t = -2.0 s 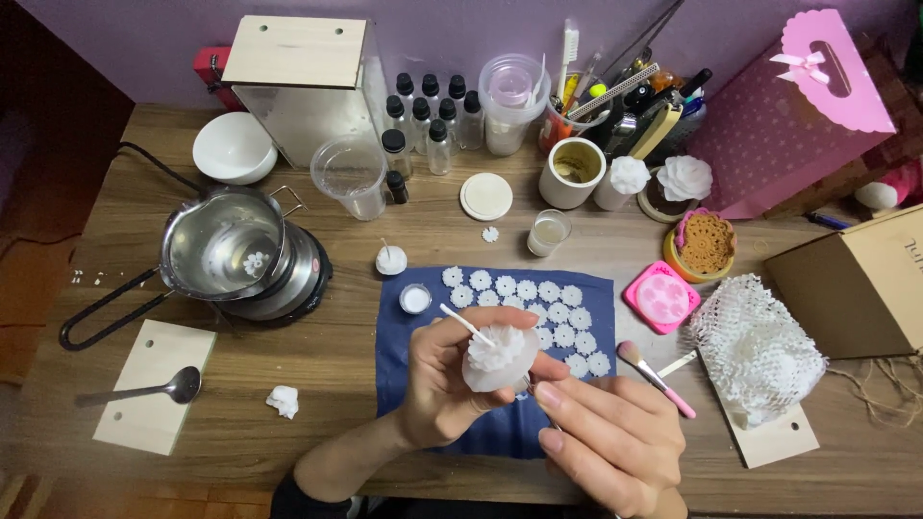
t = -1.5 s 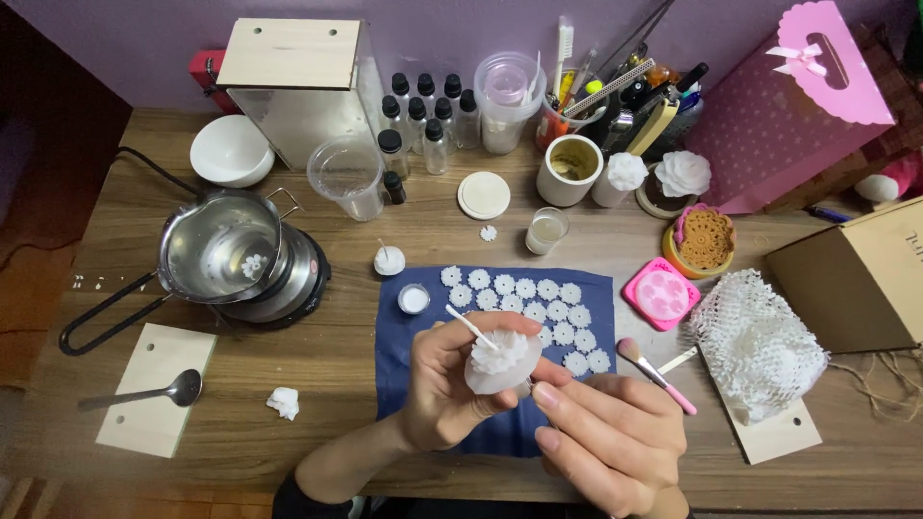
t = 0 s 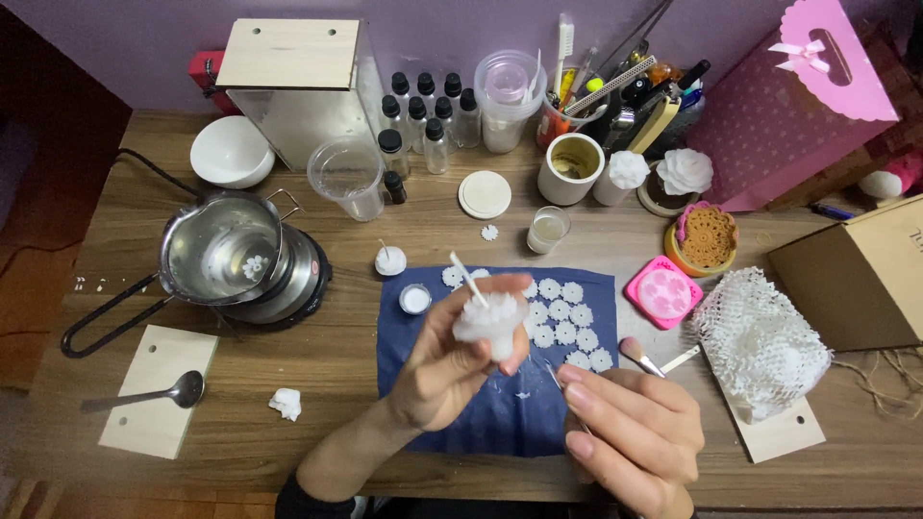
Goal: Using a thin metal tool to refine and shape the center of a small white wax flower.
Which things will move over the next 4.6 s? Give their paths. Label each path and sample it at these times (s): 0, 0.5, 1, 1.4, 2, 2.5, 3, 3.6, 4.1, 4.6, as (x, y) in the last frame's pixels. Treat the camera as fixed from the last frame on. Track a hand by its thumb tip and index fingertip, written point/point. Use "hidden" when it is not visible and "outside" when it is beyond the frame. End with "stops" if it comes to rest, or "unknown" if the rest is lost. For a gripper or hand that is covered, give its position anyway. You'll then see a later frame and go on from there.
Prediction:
white wax flower candle with wick: (490, 320) (491, 320) (502, 328) (482, 311) (496, 336) (491, 329) (471, 306) (469, 324) (472, 323) (483, 329)
thin metal sculpting tool: (590, 434) (573, 435) (581, 446) (575, 442) (573, 444) (581, 442) (601, 440) (564, 441) stops
left hand: (484, 349)/(523, 282) (496, 357)/(503, 286) (513, 360)/(508, 299) (486, 338)/(477, 271) (511, 369)/(493, 317) (503, 357)/(483, 286) (469, 335)/(475, 284) (466, 359)/(471, 302) (471, 353)/(471, 301) (486, 360)/(485, 311)
right hand: (585, 451)/(588, 440) (544, 438)/(540, 400) (544, 411)/(546, 400) (549, 446)/(544, 413) (534, 415)/(535, 404) (556, 440)/(553, 415) (590, 406)/(583, 419) (543, 453)/(537, 417) (535, 448)/(531, 414) (539, 446)/(543, 427)

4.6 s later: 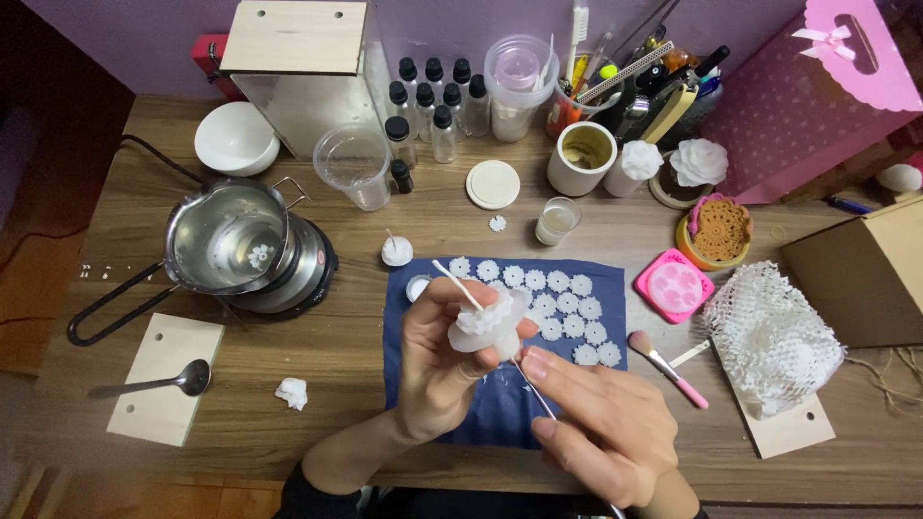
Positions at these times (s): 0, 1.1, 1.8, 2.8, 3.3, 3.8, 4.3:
white wax flower candle with wick: (489, 323) (498, 332) (502, 345) (510, 347) (512, 345) (516, 345) (510, 334)
thin metal sculpting tool: (568, 440) (576, 442) (578, 448) (583, 452) (586, 451) (589, 450) (598, 444)
left hand: (492, 355)/(491, 304) (506, 365)/(498, 317) (511, 381)/(495, 331) (520, 381)/(505, 334) (523, 378)/(510, 333) (525, 377)/(511, 335) (516, 364)/(508, 320)
right hand: (545, 443)/(549, 423) (547, 436)/(552, 426) (551, 433)/(555, 427) (560, 437)/(560, 426) (558, 443)/(560, 423) (561, 436)/(562, 420) (562, 444)/(562, 402)

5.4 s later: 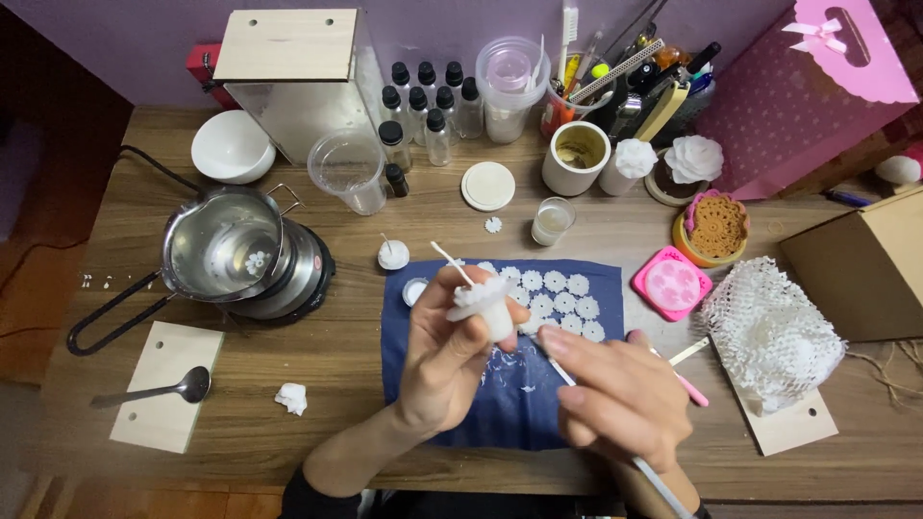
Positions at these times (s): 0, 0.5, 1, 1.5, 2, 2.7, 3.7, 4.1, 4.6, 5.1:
white wax flower candle with wick: (483, 301) (482, 299) (478, 303) (486, 316) (481, 315) (490, 317) (495, 327) (497, 330) (505, 332) (516, 337)
thin metal sculpting tool: (616, 438) (591, 425) (593, 429) (604, 435) (599, 433) (599, 435) (604, 435) (610, 436) (616, 436) (625, 438)
left hand: (479, 325)/(486, 288) (480, 321)/(486, 282) (478, 330)/(479, 286) (488, 344)/(484, 297) (484, 339)/(484, 294) (489, 345)/(491, 300) (499, 356)/(499, 311) (504, 356)/(500, 313) (506, 361)/(505, 318) (519, 364)/(513, 321)
right hand: (574, 433)/(566, 394) (553, 420)/(548, 378) (554, 426)/(548, 386) (575, 443)/(562, 399) (565, 436)/(550, 397) (562, 435)/(549, 398) (570, 439)/(557, 395) (570, 433)/(558, 392) (573, 428)/(564, 396) (584, 427)/(578, 392)

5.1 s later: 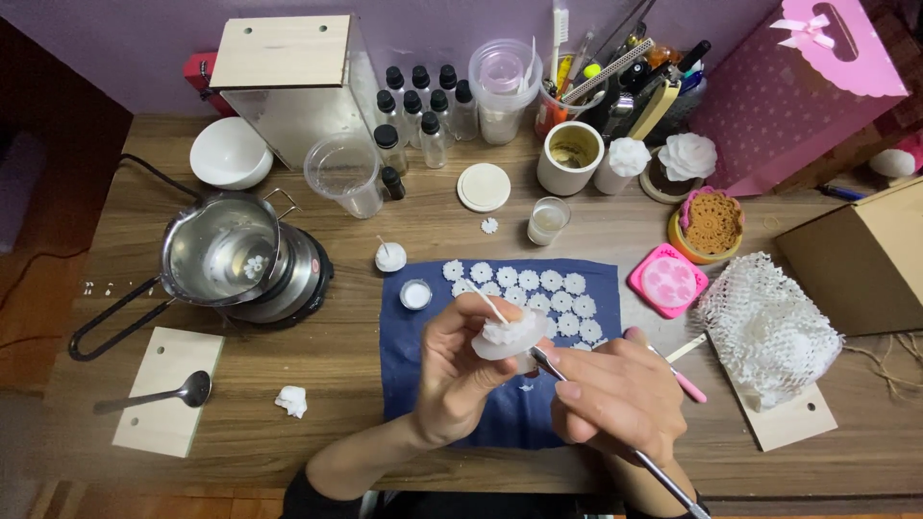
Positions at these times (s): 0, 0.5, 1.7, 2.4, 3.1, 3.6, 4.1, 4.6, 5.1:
white wax flower candle with wick: (509, 336) (487, 302) (487, 319) (484, 316) (488, 320) (496, 329) (485, 325) (491, 330) (499, 338)
thin metal sculpting tool: (617, 434) (597, 429) (582, 435) (581, 432) (581, 435) (591, 434) (578, 438) stops
left hand: (511, 363)/(506, 320) (485, 330)/(494, 286) (490, 349)/(491, 304) (484, 344)/(483, 301) (491, 349)/(492, 304) (499, 358)/(499, 314) (487, 352)/(488, 309) (494, 356)/(493, 315) (501, 366)/(500, 324)
right hand: (576, 423)/(571, 389) (561, 435)/(558, 393) (550, 449)/(544, 402) (553, 454)/(540, 401) (550, 447)/(544, 401) (555, 444)/(549, 391) (546, 451)/(538, 404) (546, 451)/(542, 405) (553, 448)/(549, 402)

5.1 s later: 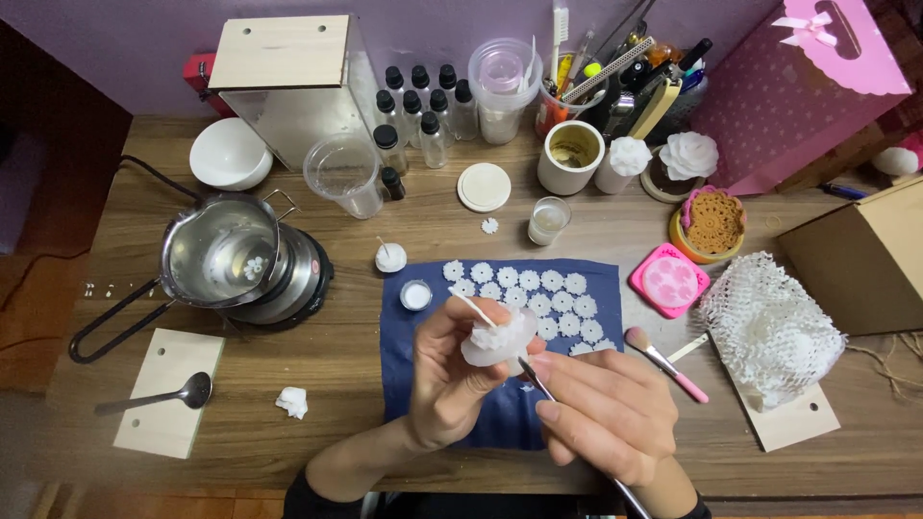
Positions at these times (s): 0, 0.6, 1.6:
right hand: (554, 450)/(549, 404) (556, 446)/(556, 400) (540, 430)/(543, 390)

